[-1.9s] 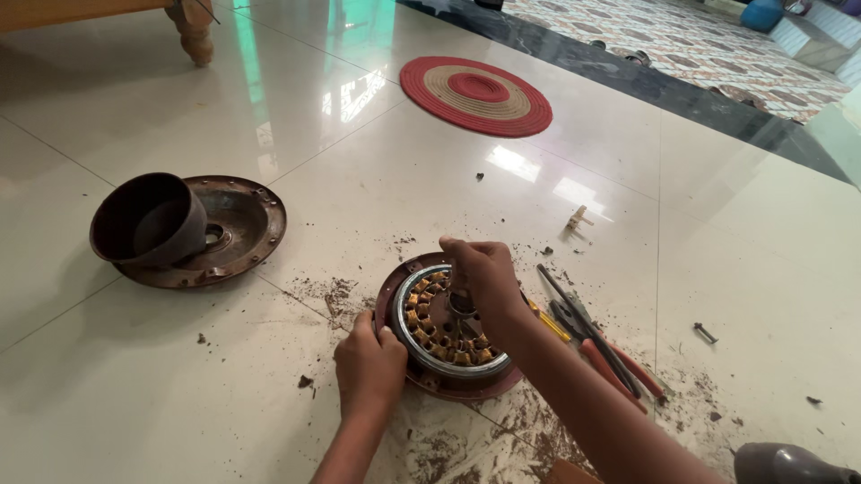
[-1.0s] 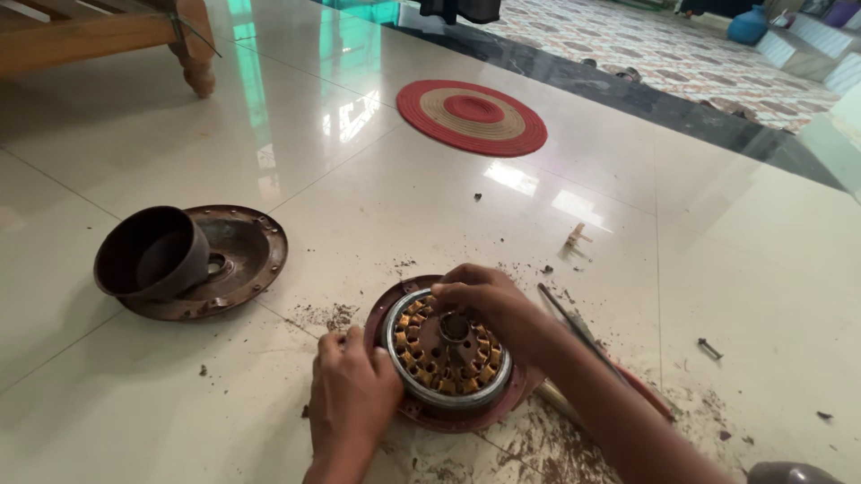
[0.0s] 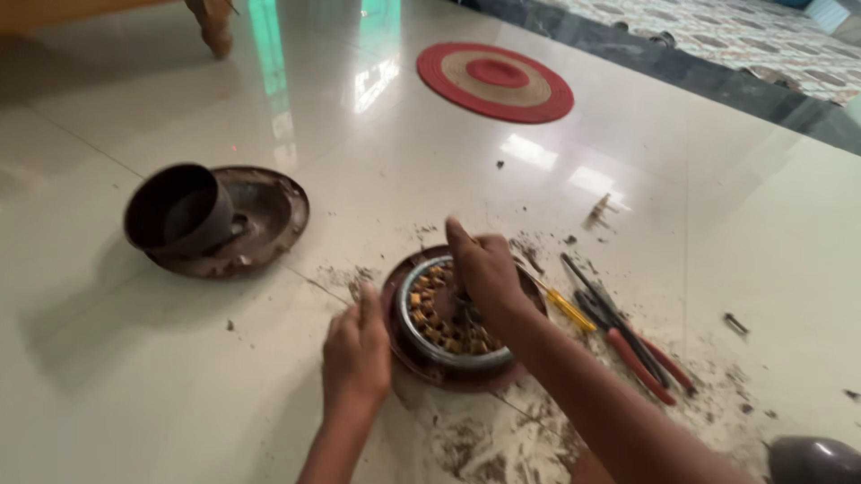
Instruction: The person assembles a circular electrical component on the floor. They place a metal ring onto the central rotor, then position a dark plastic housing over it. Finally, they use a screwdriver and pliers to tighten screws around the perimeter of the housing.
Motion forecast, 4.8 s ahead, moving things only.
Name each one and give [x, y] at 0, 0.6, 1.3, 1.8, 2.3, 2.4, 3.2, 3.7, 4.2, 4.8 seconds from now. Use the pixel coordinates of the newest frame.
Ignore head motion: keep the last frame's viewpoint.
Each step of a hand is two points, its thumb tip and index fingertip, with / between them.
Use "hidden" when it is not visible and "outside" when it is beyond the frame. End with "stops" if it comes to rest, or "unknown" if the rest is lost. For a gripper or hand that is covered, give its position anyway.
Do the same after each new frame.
fan motor with copper windings and shaft: [460, 317] [449, 328] [450, 327] [459, 329] [450, 305] [446, 308] [420, 304] [424, 278] [404, 312] [404, 301]
left hand: [368, 287]/[372, 312] [342, 291]/[375, 334] [347, 283]/[389, 308] [359, 272]/[370, 269] [295, 247]/[325, 254] [307, 235]/[314, 237] [304, 240]/[321, 267] [270, 360]/[342, 353] [311, 258]/[313, 276] [316, 225]/[299, 238]
right hand: [451, 231]/[465, 280] [442, 234]/[454, 288] [442, 227]/[460, 280] [459, 226]/[480, 273] [465, 188]/[476, 247] [454, 190]/[474, 244] [422, 186]/[433, 249] [433, 161]/[439, 223] [404, 186]/[411, 249] [402, 181]/[409, 245]

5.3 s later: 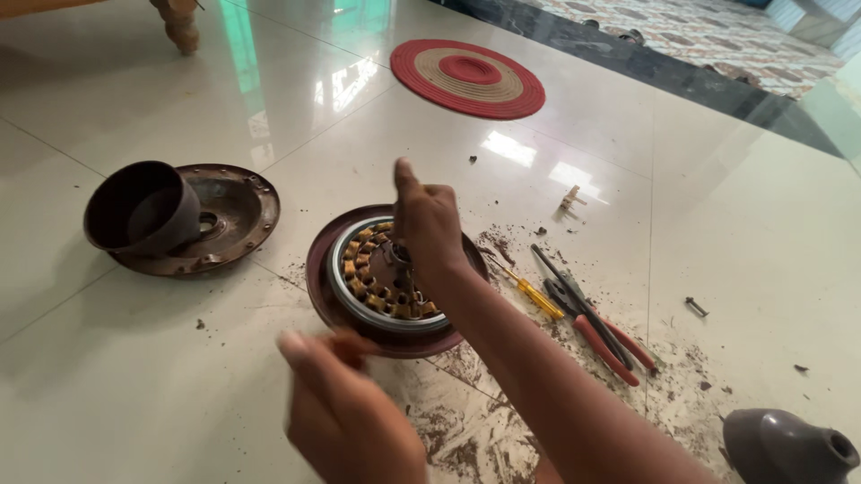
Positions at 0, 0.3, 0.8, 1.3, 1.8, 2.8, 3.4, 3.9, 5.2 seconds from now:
fan motor with copper windings and shaft: [396, 280] [381, 299] [392, 278] [380, 299] [375, 293] [412, 316] [435, 305] [425, 309] [415, 312]
round dark motor cover: [204, 222] [204, 222] [204, 222] [204, 222] [204, 222] [204, 222] [243, 258] [231, 271] [237, 270]
dark cone-shaped fan canopy: [141, 210] [141, 210] [141, 210] [141, 210] [141, 210] [141, 210] [141, 210] [151, 226] [128, 401]
left hand: [315, 362]/[369, 368] [251, 220]/[257, 239] [154, 367]/[316, 366] [259, 246]/[297, 288] [255, 298]/[318, 382] [384, 356]/[405, 391] [405, 344]/[421, 364] [415, 356]/[427, 373] [375, 354]/[351, 367]
right hand: [405, 163]/[409, 225] [374, 182]/[385, 245] [410, 157]/[416, 213] [369, 173]/[380, 246] [382, 179]/[388, 244] [286, 192]/[274, 176] [297, 315]/[284, 305] [224, 257]/[173, 215] [277, 338]/[256, 309]

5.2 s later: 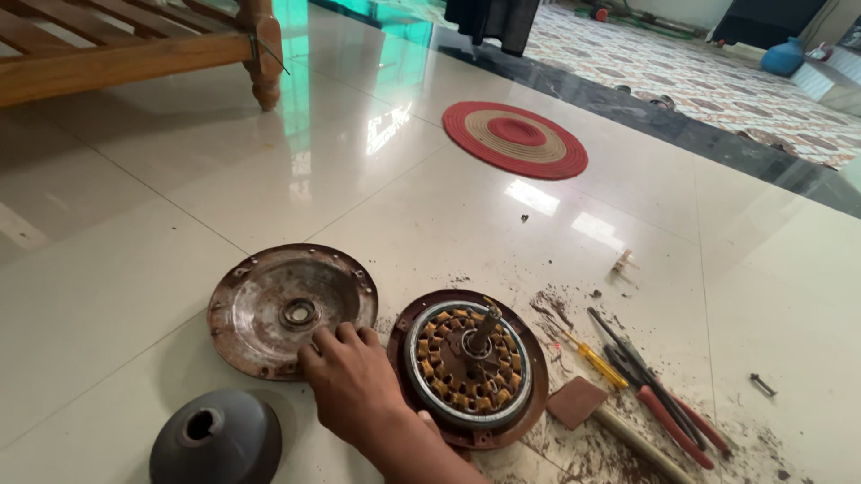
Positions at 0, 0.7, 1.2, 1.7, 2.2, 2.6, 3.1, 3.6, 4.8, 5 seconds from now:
fan motor with copper windings and shaft: [468, 366] [472, 364] [470, 366] [471, 365] [471, 365] [472, 365] [501, 388] stops
round dark motor cover: [295, 311] [298, 322] [302, 320] [301, 319] [300, 317] [297, 317] [308, 265] [454, 258] [462, 303] [467, 308]
left hand: [415, 404]/[388, 415] [420, 418]/[375, 410] [419, 420]/[370, 408] [422, 420]/[379, 409] [427, 419]/[391, 410] [427, 417]/[397, 412] [393, 399]/[401, 411] [308, 361]/[354, 361] [364, 323]/[371, 314] [369, 327]/[390, 326]
right hand: [327, 381]/[308, 350] [311, 403]/[311, 368] [309, 403]/[293, 356] [319, 404]/[319, 386] [317, 401]/[318, 382] [317, 403]/[316, 382] [342, 312]/[340, 302] [549, 247]/[537, 250] [535, 289]/[526, 294] [538, 297]/[528, 303]

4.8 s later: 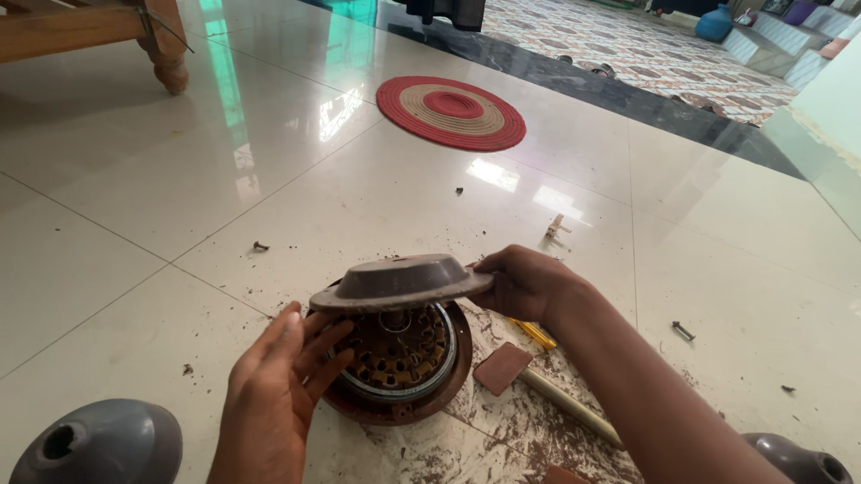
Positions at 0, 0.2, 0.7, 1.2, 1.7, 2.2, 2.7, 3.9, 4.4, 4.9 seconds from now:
round dark motor cover: [401, 282] [406, 287] [401, 295] [399, 287] [378, 285] [395, 288] [396, 293] [401, 310] [387, 306] [386, 291]
left hand: [286, 312]/[302, 302] [291, 316]/[321, 313] [298, 325]/[333, 327] [310, 329]/[329, 323] [301, 336]/[302, 307] [290, 334]/[311, 307] [271, 325]/[311, 314] [268, 333]/[316, 324] [258, 331]/[304, 316] [279, 313]/[322, 292]
right hand: [477, 262]/[468, 268] [480, 270]/[471, 277] [476, 272]/[452, 272] [477, 257]/[451, 255] [463, 269]/[442, 262] [477, 286]/[458, 269] [483, 288]/[461, 269] [490, 304]/[472, 277] [476, 299]/[456, 275] [475, 284]/[453, 266]

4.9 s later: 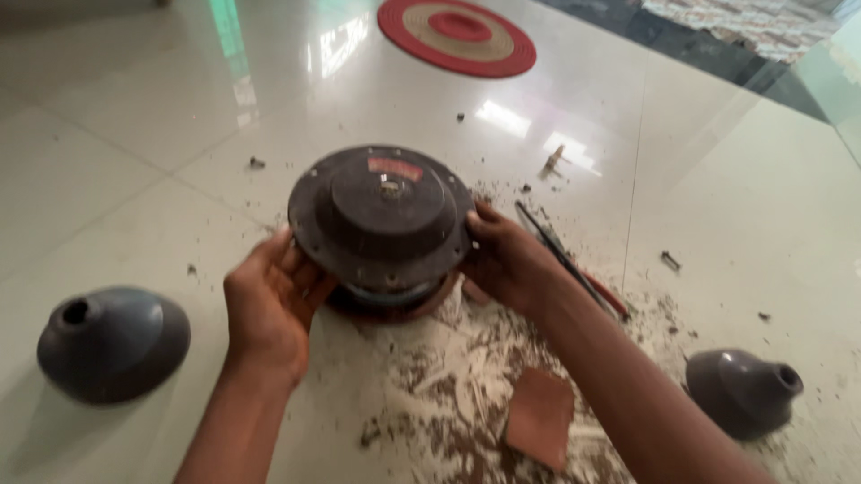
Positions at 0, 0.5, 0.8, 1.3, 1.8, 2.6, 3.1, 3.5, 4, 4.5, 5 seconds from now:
round dark motor cover: [382, 215] [383, 204] [385, 208] [384, 212] [379, 223] [388, 248] [385, 250] [385, 251] [384, 250] stops
left hand: [277, 228]/[319, 213] [326, 230]/[331, 211] [335, 245]/[341, 234] [327, 244]/[337, 237] [323, 242]/[332, 239] [334, 271]/[328, 269] [325, 275]/[338, 272] [333, 281]/[336, 295] [339, 282]/[330, 302] [341, 285]/[322, 298] [332, 282]/[301, 268]
right hand: [471, 213]/[450, 196] [467, 198]/[448, 201] [462, 196]/[449, 204] [456, 195]/[445, 209] [454, 220]/[444, 228] [453, 245]/[448, 254] [458, 249]/[451, 253] [454, 248]/[448, 254] [454, 248]/[459, 248] [454, 251]/[463, 247] [450, 256]/[458, 259]

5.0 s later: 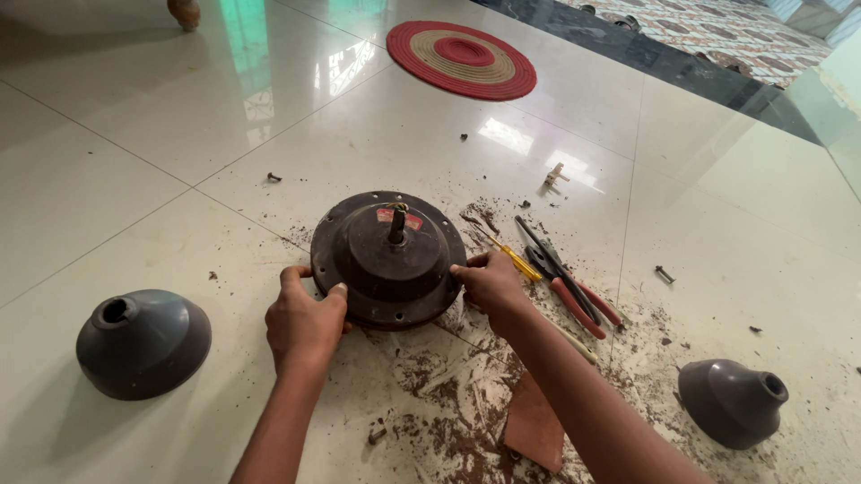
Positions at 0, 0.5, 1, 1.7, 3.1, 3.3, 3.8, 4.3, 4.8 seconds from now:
left hand: [339, 292]/[310, 277] [309, 277]/[336, 293] [312, 294]/[335, 296] [315, 279]/[336, 297] [348, 286]/[339, 302] [350, 287]/[346, 304] [368, 298]/[374, 310] stops
right hand: [452, 268]/[460, 272] [456, 267]/[463, 275] [458, 268]/[462, 274] [459, 267]/[463, 272] [460, 267]/[461, 267] [461, 266]/[462, 266] [467, 262]/[470, 273] [456, 333]/[459, 341] [364, 431]/[360, 422]

